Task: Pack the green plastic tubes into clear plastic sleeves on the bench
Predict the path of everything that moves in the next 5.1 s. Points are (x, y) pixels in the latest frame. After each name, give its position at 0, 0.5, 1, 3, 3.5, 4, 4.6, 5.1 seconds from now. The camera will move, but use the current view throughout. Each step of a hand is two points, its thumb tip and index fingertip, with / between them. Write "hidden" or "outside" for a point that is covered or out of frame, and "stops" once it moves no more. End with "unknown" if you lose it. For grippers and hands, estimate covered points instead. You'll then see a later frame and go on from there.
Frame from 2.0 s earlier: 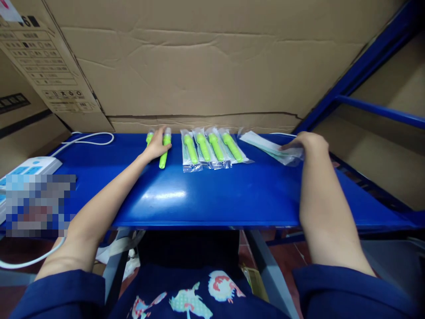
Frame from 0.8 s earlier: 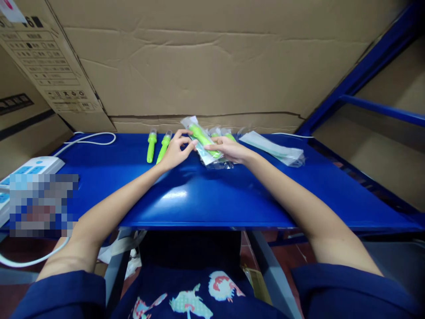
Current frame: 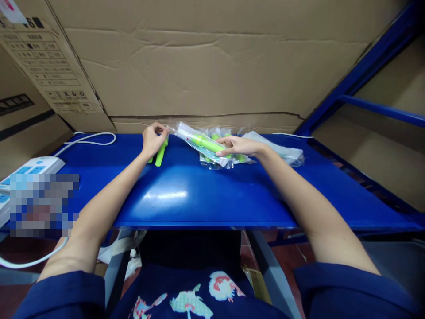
green plastic tube: (205, 143) (207, 142) (205, 146) (173, 155) (165, 155) (163, 160) stops
green plastic tube: (207, 158) (207, 158) (207, 158) (207, 158) (207, 158) (198, 150) (195, 157) (198, 155)
clear plastic sleeve: (202, 144) (203, 142) (203, 146) (272, 146) (275, 147) (279, 149) stops
clear plastic sleeve: (207, 160) (207, 160) (207, 160) (207, 160) (207, 160) (202, 152) (198, 158) (201, 156)
left hand: (169, 130)/(168, 129) (171, 130)/(168, 134) (181, 148)/(180, 142) (180, 151)/(185, 141) (171, 149)/(181, 142) (177, 146)/(178, 143) (173, 141)/(175, 141) (171, 139)/(172, 134)
right hand: (214, 159)/(218, 154) (218, 157)/(216, 150) (222, 160)/(217, 154) (261, 144)/(277, 136) (247, 127)/(250, 124) (206, 163)/(204, 156) (203, 168)/(202, 155) (207, 165)/(207, 159)

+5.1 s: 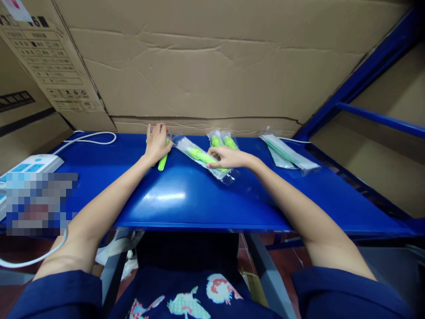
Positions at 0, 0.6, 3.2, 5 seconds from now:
green plastic tube: (201, 156) (206, 152) (174, 157) (164, 155)
clear plastic sleeve: (217, 143) (217, 143) (217, 143) (219, 153)
left hand: (171, 140)/(173, 135) (173, 141)/(176, 144) (180, 155)/(187, 148) (150, 129)/(145, 130)
right hand: (207, 167)/(207, 161) (214, 160)/(211, 152) unknown

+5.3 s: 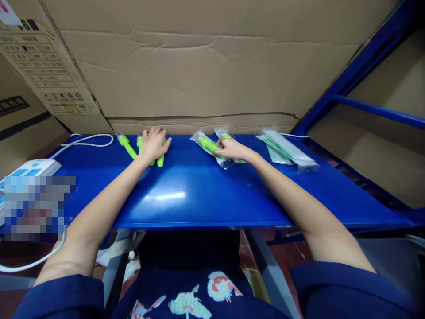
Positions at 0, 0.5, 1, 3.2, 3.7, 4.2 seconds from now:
green plastic tube: (210, 146) (199, 150) (200, 150) (180, 156) (173, 158) (173, 159)
clear plastic sleeve: (210, 148) (200, 151) (197, 149) (296, 146) (291, 149) hidden
left hand: (170, 139)/(168, 135) (179, 150)/(175, 148) (164, 141)/(166, 137) (182, 149)/(180, 137) (178, 150)/(182, 147) (177, 150)/(182, 147)
right hand: (214, 153)/(217, 151) (212, 157)/(211, 153) (211, 156)/(211, 151) (289, 141)/(295, 143) (278, 143)/(284, 133) (263, 140)/(267, 136)

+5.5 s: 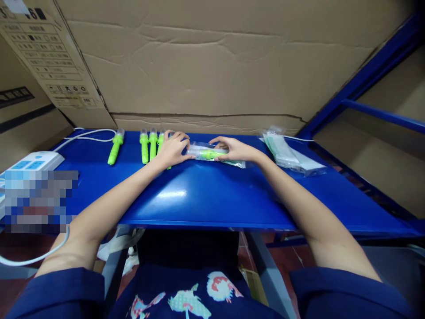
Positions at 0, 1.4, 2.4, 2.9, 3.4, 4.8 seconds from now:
green plastic tube: (212, 154) (211, 151) (168, 152) (168, 154) stops
clear plastic sleeve: (214, 155) (208, 151) (285, 141) hidden hidden hidden
left hand: (194, 156)/(189, 150) (190, 155)/(188, 150) (157, 120)/(167, 125) (159, 122)/(168, 128) (162, 115)/(170, 128) (166, 116)/(175, 127)
right hand: (215, 159)/(209, 145) (216, 156)/(209, 142) (278, 138)/(284, 130) (270, 138)/(290, 136) (264, 152)/(286, 139) (268, 148)/(289, 148)

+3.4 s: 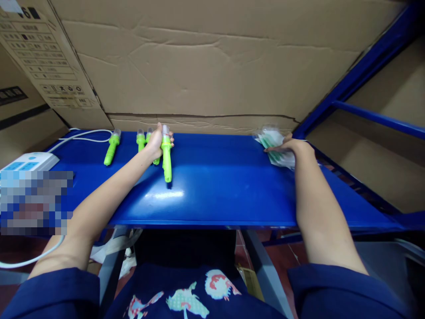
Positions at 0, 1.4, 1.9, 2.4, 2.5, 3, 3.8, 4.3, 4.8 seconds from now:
green plastic tube: (167, 156) (166, 158) (166, 158) (166, 159) (166, 159) (180, 153) (195, 149) (197, 143) (205, 135)
stack of clear plastic sleeves: (278, 149) (284, 155) (278, 148) (277, 146) (277, 146) (287, 151) stops
clear plastic cap: (165, 130) (168, 131) (168, 131) (168, 132) (169, 132) (166, 132) (179, 146) (178, 145) (176, 142)
left hand: (159, 116)/(168, 128) (163, 117)/(172, 128) (164, 118)/(173, 128) (165, 118)/(174, 129) (165, 118)/(174, 128) (166, 121)/(171, 122) (187, 154)/(183, 144) (186, 152)/(178, 143) (186, 149)/(177, 141)
right hand: (259, 151)/(280, 140) (263, 148)/(284, 148) (266, 155)/(279, 142) (260, 145)/(287, 135) (259, 144)/(289, 134) (219, 130)/(222, 137) (200, 155)/(201, 157) (205, 144)/(210, 140) (215, 132)/(217, 127)

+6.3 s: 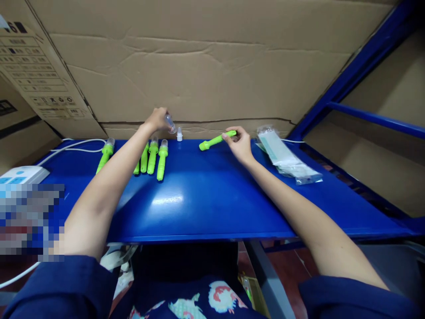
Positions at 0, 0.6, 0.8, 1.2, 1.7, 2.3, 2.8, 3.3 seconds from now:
green plastic tube: (162, 160) (162, 160) (162, 160) (163, 168) (190, 164) (189, 164) (188, 157) (188, 154)
green plastic tube: (216, 140) (224, 141) (233, 147) (261, 156) (248, 153) (233, 145) stops
clear plastic cap: (170, 123) (167, 133) stops
left hand: (170, 130)/(169, 119) (166, 135)/(163, 126) (164, 135)/(160, 128) (170, 147)/(165, 145) (171, 148)/(169, 147) (182, 164)/(180, 157) (184, 149)/(181, 167) (179, 146)/(177, 165)
right hand: (221, 133)/(226, 131) (227, 143)/(228, 138) (233, 148)/(234, 141) (212, 148)/(214, 147) (240, 151)/(243, 143) (194, 166)/(197, 164) (204, 149)/(199, 149) (208, 140)/(211, 154)

